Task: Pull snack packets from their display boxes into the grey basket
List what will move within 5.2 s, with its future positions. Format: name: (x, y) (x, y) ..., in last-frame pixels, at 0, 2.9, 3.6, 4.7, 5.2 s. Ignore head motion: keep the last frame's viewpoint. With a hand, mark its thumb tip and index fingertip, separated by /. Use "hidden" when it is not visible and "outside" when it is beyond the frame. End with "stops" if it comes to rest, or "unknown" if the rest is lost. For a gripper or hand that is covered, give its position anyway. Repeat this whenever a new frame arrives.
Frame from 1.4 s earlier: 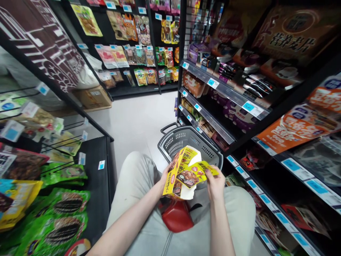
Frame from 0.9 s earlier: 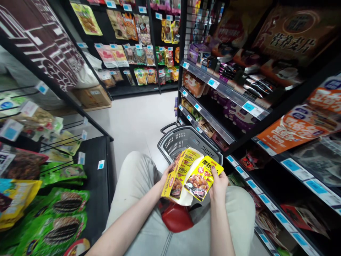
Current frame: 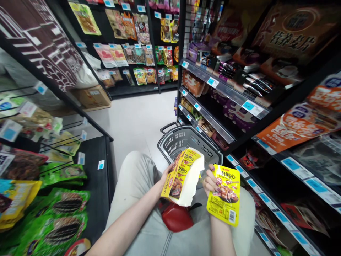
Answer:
yellow snack packet: (224, 195) (212, 181) (209, 167) hidden hidden
right hand: (221, 175)/(218, 171) (224, 168)/(223, 171) (219, 167)/(220, 167) (192, 174)/(190, 169) (191, 174)/(187, 172)

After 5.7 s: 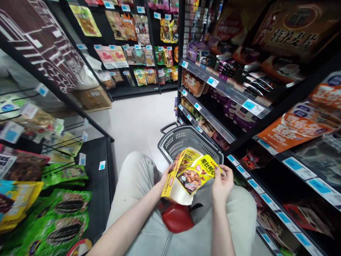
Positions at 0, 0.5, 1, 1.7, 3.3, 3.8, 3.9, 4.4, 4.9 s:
yellow display box: (182, 180) (182, 178) (182, 178) (184, 179) hidden (182, 175) (183, 177) (183, 187) (180, 181)
yellow snack packet: (198, 175) (208, 183) (207, 183) (215, 190) (211, 167) hidden hidden hidden hidden
right hand: (216, 167)/(217, 167) (226, 168)/(226, 168) (223, 167)/(223, 168) (225, 169)/(226, 169) (220, 171)/(219, 169) (215, 168)/(213, 167) (212, 167)/(210, 166) (199, 172)/(197, 168) (215, 166)/(215, 168)

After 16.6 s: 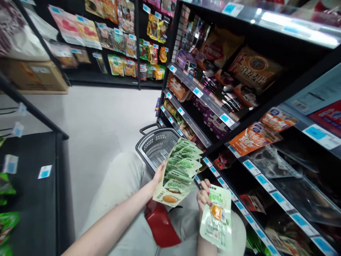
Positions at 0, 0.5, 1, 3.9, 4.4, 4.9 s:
green snack packet: (216, 215) (212, 193) (204, 191) (201, 188) hidden hidden
right hand: (222, 186)/(211, 188) (212, 184)/(210, 183) (217, 184)/(216, 184) (212, 185)/(212, 187) (203, 178)/(202, 178) (193, 189)/(198, 189)

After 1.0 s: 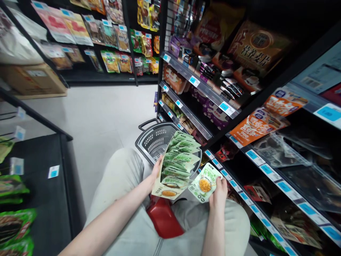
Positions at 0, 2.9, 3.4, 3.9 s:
right hand: (218, 175)/(217, 176) (213, 177)/(214, 179) (203, 170)/(202, 171) (190, 182)/(196, 182)

